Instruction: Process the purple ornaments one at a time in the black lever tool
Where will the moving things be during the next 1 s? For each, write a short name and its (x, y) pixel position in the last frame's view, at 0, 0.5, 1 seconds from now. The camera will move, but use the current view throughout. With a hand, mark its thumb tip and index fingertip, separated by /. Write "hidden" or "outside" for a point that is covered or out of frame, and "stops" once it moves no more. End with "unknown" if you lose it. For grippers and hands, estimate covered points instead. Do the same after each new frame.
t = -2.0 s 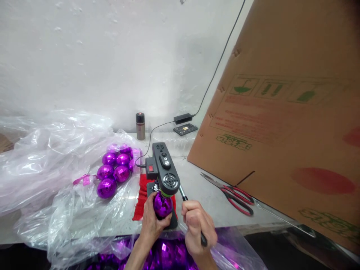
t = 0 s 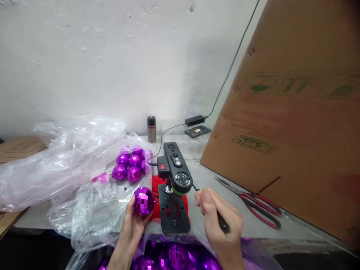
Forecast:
purple faceted ornament: (144, 201) (169, 207) (175, 207)
left hand: (134, 193)/(142, 194) (173, 213)/(161, 195) (180, 214)/(169, 194)
right hand: (202, 191)/(204, 215) (202, 196)/(202, 218) (204, 200)/(202, 219)

